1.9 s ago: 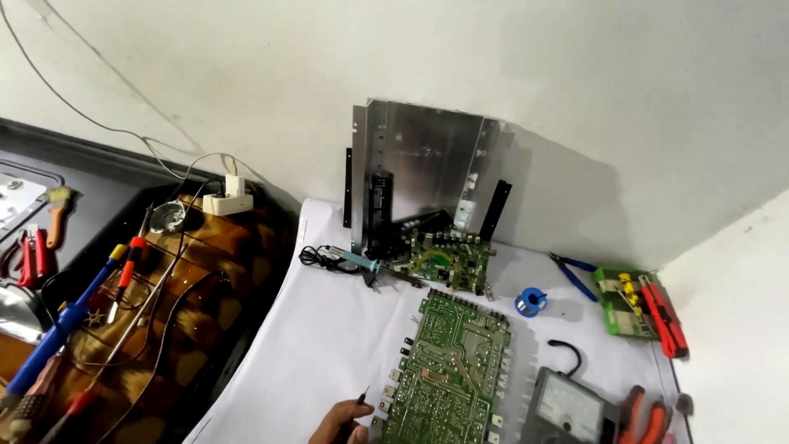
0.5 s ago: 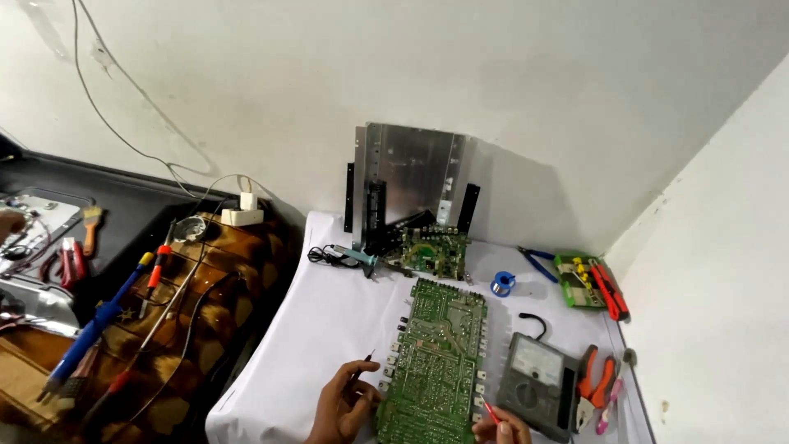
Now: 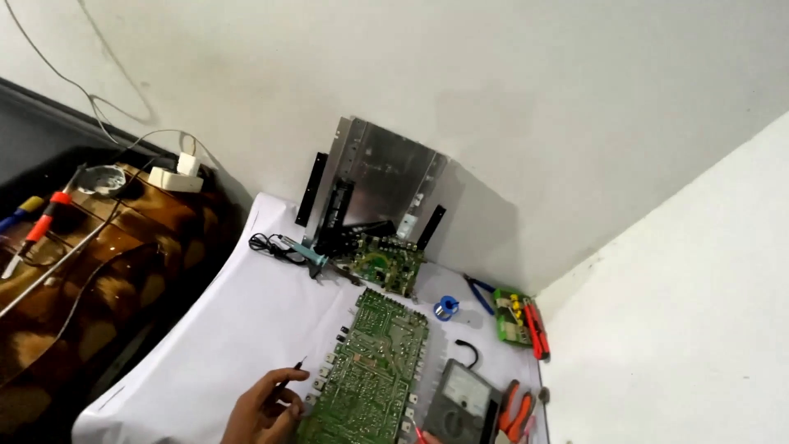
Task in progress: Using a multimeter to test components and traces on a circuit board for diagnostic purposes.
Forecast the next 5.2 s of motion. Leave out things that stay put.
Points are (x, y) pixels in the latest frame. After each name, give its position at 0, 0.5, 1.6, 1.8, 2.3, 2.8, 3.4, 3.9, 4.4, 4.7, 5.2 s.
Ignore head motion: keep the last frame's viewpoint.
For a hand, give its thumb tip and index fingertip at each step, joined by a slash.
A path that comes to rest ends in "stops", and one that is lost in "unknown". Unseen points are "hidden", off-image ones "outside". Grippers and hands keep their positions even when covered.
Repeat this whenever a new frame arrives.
black multimeter probe: (282, 384) (283, 396) (293, 394) (295, 394) (310, 407) (315, 410) (322, 409) stops
red multimeter probe: hidden outside outside outside outside outside outside (390, 443) (389, 441) (389, 439) (395, 440)
left hand: (301, 398)/(309, 378) (296, 418)/(308, 392) (309, 389)/(318, 380) (309, 393)/(316, 386) (324, 409)/(327, 401) (330, 411)/(333, 405) stops

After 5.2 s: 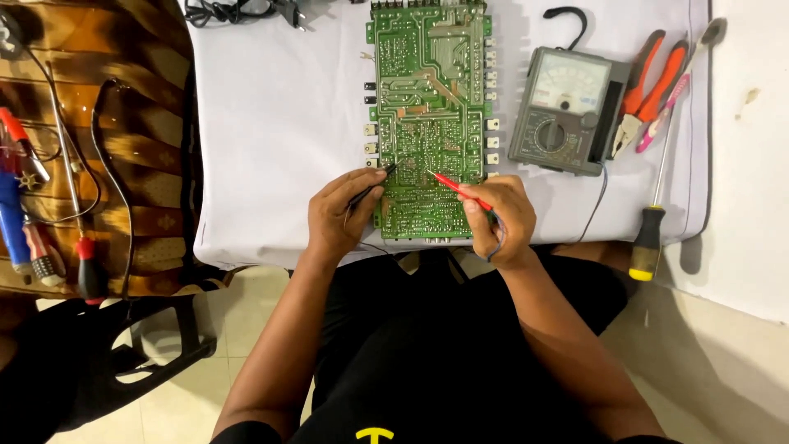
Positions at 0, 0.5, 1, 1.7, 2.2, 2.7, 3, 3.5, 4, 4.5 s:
black multimeter probe: (370, 186) (381, 199) (381, 199) (384, 197) (383, 197) (377, 197) (377, 198) (378, 200) stops
left hand: (382, 186)/(385, 177) (390, 201)/(397, 189) (393, 199)/(401, 187) (392, 199)/(400, 190) (390, 198)/(399, 189) (383, 197)/(391, 190) (383, 198)/(392, 191) (383, 200)/(392, 193) stops
right hand: (467, 199)/(459, 188) (466, 203)/(461, 195) (461, 202)/(451, 189) (459, 199)/(449, 188) (459, 199)/(448, 189) (458, 204)/(447, 193) stops

